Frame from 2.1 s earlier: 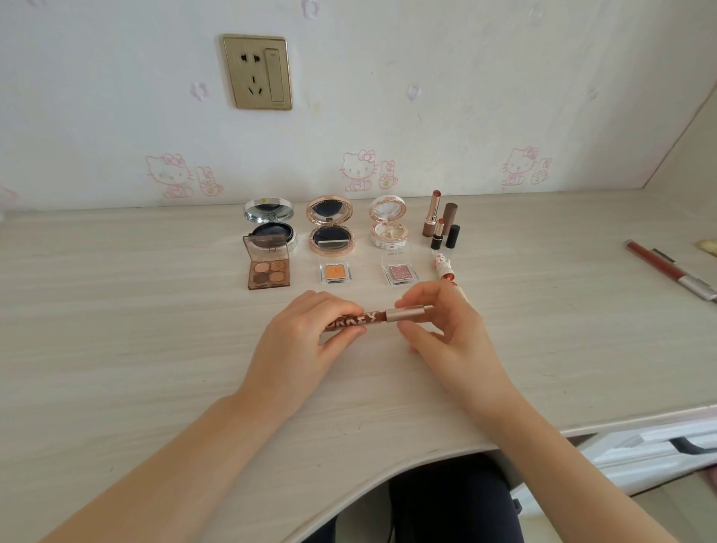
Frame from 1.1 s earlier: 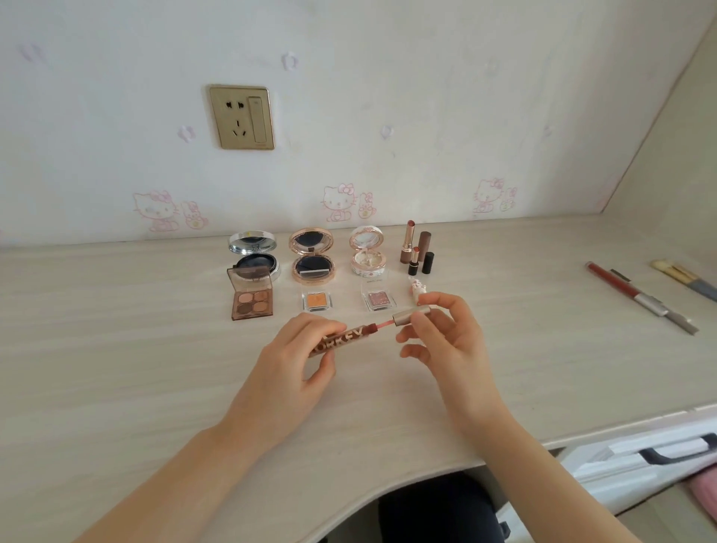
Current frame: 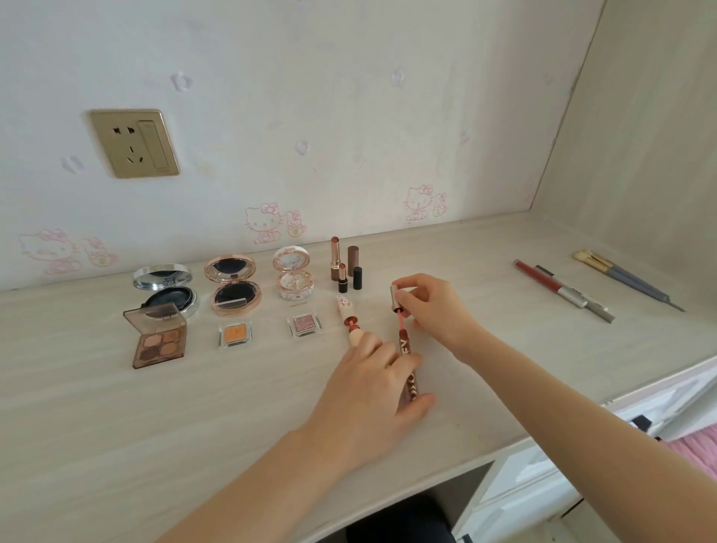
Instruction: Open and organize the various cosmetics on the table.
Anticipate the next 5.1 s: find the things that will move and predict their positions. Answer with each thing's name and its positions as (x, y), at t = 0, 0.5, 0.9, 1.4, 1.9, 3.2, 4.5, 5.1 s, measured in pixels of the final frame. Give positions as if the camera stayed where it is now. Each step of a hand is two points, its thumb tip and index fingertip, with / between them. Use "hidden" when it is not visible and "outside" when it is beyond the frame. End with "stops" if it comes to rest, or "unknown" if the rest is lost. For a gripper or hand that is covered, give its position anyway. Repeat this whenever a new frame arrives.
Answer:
brown Colorkey lip gloss with rose-gold cap: (404, 341) (391, 337) (383, 341) stops
red Colorkey lip gloss with silver cap: (550, 283) (550, 283) (550, 283) (550, 283) (550, 283) (547, 290) (367, 333) (268, 372)
left hand: (437, 392)/(420, 357) (423, 394)/(405, 365) (416, 386)/(396, 366) (416, 387)/(399, 361) (440, 370)/(437, 357) (515, 272)/(529, 269) (348, 352)/(350, 337) (256, 387)/(252, 373)
right hand: (395, 288)/(391, 287) (370, 285)/(367, 286) (360, 291)/(356, 291) (370, 290)/(362, 285) (453, 316)/(439, 307) (562, 294)/(566, 290) (411, 319)/(398, 317) (285, 355)/(282, 363)

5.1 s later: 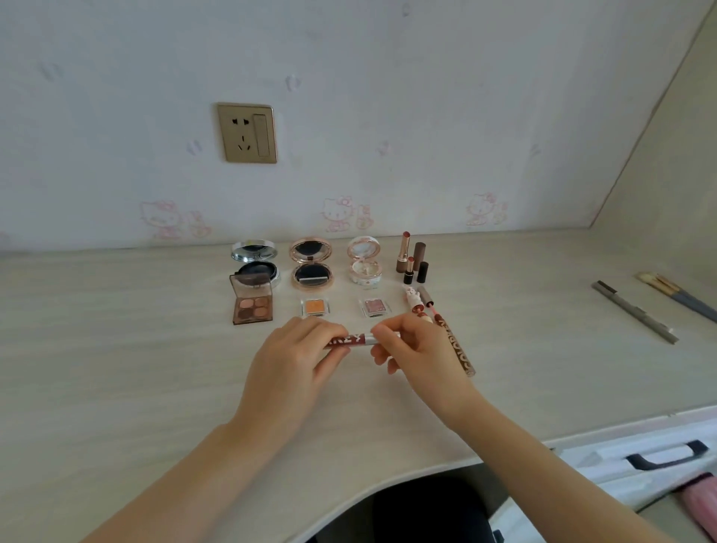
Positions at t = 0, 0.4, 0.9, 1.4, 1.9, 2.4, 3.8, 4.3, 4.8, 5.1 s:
red Colorkey lip gloss with silver cap: (356, 339) (353, 347) (352, 347) (352, 348) (350, 348) (351, 349) (429, 344) (499, 334) (480, 323) (464, 321)
left hand: (347, 350)/(344, 338) (344, 353)/(346, 345) (342, 354)/(344, 341) (343, 357)/(345, 343) (343, 356)/(344, 340) (344, 355)/(345, 343) (417, 394)/(434, 371) (509, 401)/(517, 352) (504, 381)/(490, 340) (497, 381)/(480, 351)
right hand: (374, 326)/(370, 333) (373, 349)/(370, 348) (377, 348)/(369, 342) (373, 351)/(375, 336) (378, 333)/(373, 332) (377, 344)/(371, 341) (463, 311)/(451, 284) (520, 286)/(507, 265) (480, 281)/(470, 267) (457, 284)/(447, 273)

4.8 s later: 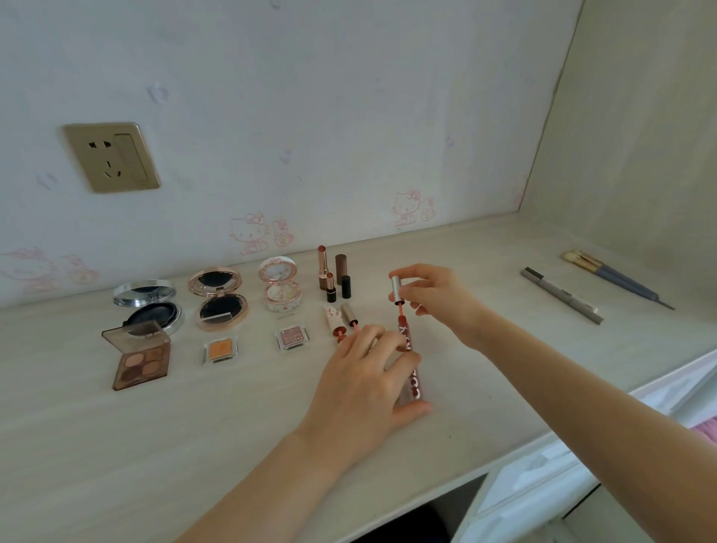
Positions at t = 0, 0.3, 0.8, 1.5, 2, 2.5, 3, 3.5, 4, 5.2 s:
red Colorkey lip gloss with silver cap: (406, 337) (390, 337) (384, 340) (377, 338) stops
grey eyebrow pencil: (560, 297) (560, 297) (560, 297) (560, 297) (560, 297) (560, 297) (560, 297) (562, 299) (535, 304) (364, 329)
left hand: (430, 404)/(413, 358) (425, 403)/(406, 370) (427, 397)/(410, 380) (429, 399)/(409, 373) (425, 379)/(417, 378) (484, 335)/(492, 329) (533, 289)/(538, 271) (533, 282)/(541, 271) (500, 283)/(503, 286) (315, 298)/(327, 288)
right hand: (399, 291)/(388, 277) (377, 298)/(366, 287) (359, 305)/(357, 297) (371, 299)/(363, 293) (438, 341)/(423, 329) (547, 351)/(526, 334) (593, 307)/(586, 298) (574, 304)/(576, 301) (574, 312)/(574, 316) (404, 365)/(407, 363)

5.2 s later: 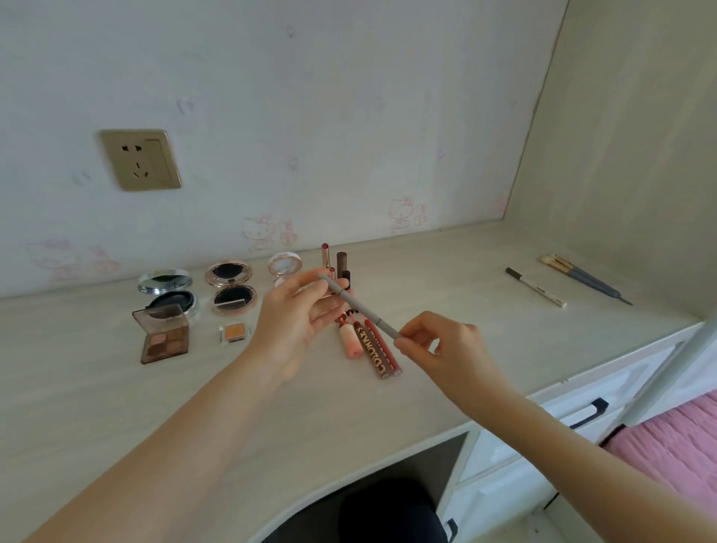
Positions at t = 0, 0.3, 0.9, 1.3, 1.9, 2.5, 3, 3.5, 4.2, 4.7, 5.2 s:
grey eyebrow pencil: (364, 310) (316, 301) (269, 331) (264, 363) (258, 379) (235, 377) (243, 360) (282, 382) (402, 329) (403, 337) (405, 336)
grey eyebrow pencil cap: hidden hidden hidden hidden hidden (296, 362) (307, 348) (334, 336) (432, 319) (431, 324) (424, 326)
left hand: (323, 283)/(333, 275) (307, 296)/(318, 290) (267, 340)/(276, 331) (266, 363)/(268, 363) (278, 376)/(248, 389) (253, 365)/(253, 378) (244, 363)/(254, 345) (295, 361)/(297, 341) (411, 308)/(410, 305) (420, 333)/(415, 318) (421, 361)/(415, 323)
right hand: (397, 341)/(400, 339) (349, 342)/(352, 345) (298, 323)/(293, 303) (295, 352)/(283, 349) (295, 372)/(284, 366) (307, 360)/(300, 354) (312, 351)/(311, 346) (337, 347)/(334, 327) (431, 321)/(430, 313) (432, 330)/(430, 323) (431, 332)/(420, 321)

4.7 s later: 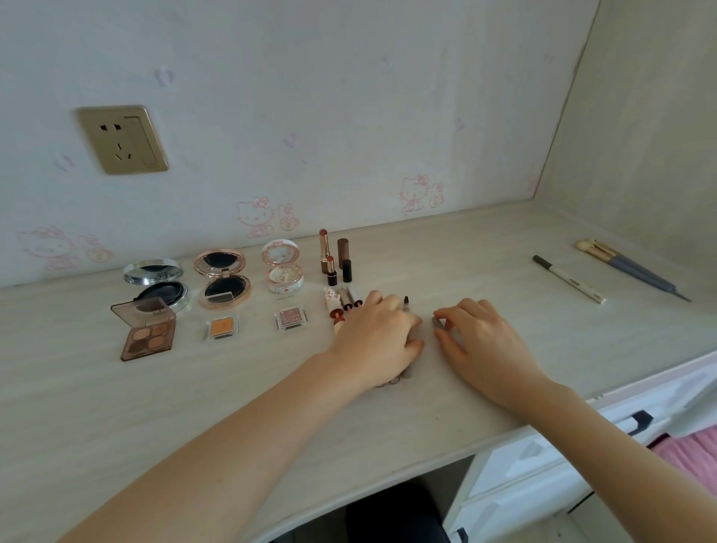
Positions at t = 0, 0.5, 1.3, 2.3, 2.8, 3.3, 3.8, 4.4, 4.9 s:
grey eyebrow pencil: (407, 336) (408, 335) (396, 328) (381, 318) stops
grey eyebrow pencil cap: (438, 324) (430, 326) hidden hidden hidden hidden (389, 318) stops
white liquid eyeliner pen: (569, 280) (569, 280) (569, 280) (570, 281) (558, 288) (519, 298) (407, 302) (258, 314) (224, 330)
left hand: (425, 334)/(421, 315) (425, 366)/(420, 321) (417, 332)/(405, 295) (536, 264)/(543, 248) (521, 269)/(521, 269) (480, 285)/(482, 280) (368, 278)/(375, 264) (255, 306)/(264, 295) (225, 310)/(230, 297)
right hand: (440, 330)/(438, 320) (440, 331)/(427, 318) (418, 317)/(414, 298) (587, 288)/(587, 282) (589, 292)/(588, 295) (556, 316)/(551, 312) (446, 336)/(433, 316) (286, 357)/(282, 341) (251, 360)/(252, 348)

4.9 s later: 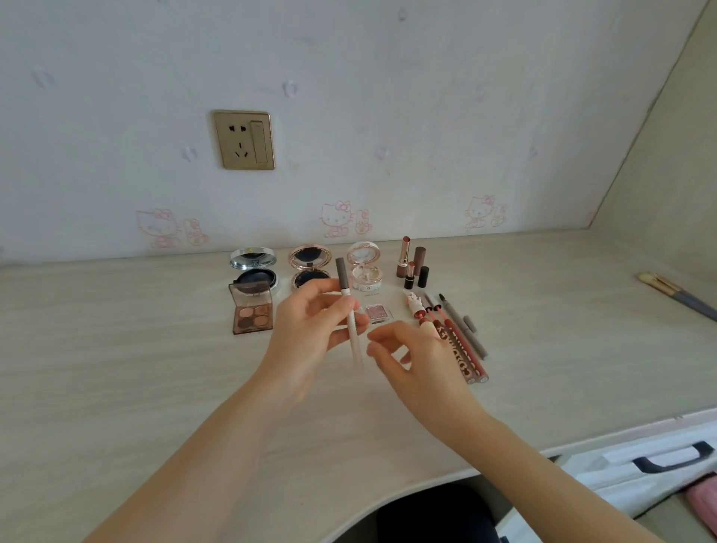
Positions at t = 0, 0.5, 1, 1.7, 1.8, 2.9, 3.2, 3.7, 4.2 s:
white liquid eyeliner pen: (351, 315) (352, 343) (354, 358) (354, 360) (355, 360) (347, 340) (399, 341) (509, 332) (522, 336)
dark eyeliner cap: hidden hidden hidden hidden hidden (407, 338) (445, 324) (513, 320) (518, 328)
left hand: (350, 298)/(351, 287) (363, 341)/(376, 330) (372, 359)/(360, 359) (376, 360)/(359, 356) (375, 360)/(359, 356) (337, 347)/(353, 334) (400, 337)/(401, 323) (499, 325)/(503, 316) (518, 327)/(500, 321)
right hand: (369, 344)/(365, 334) (384, 336)/(368, 331) (388, 355)/(378, 349) (399, 357)/(380, 353) (398, 355)/(380, 354) (410, 343)/(408, 333) (444, 336)/(441, 320) (514, 326)/(512, 311) (522, 338)/(522, 333)

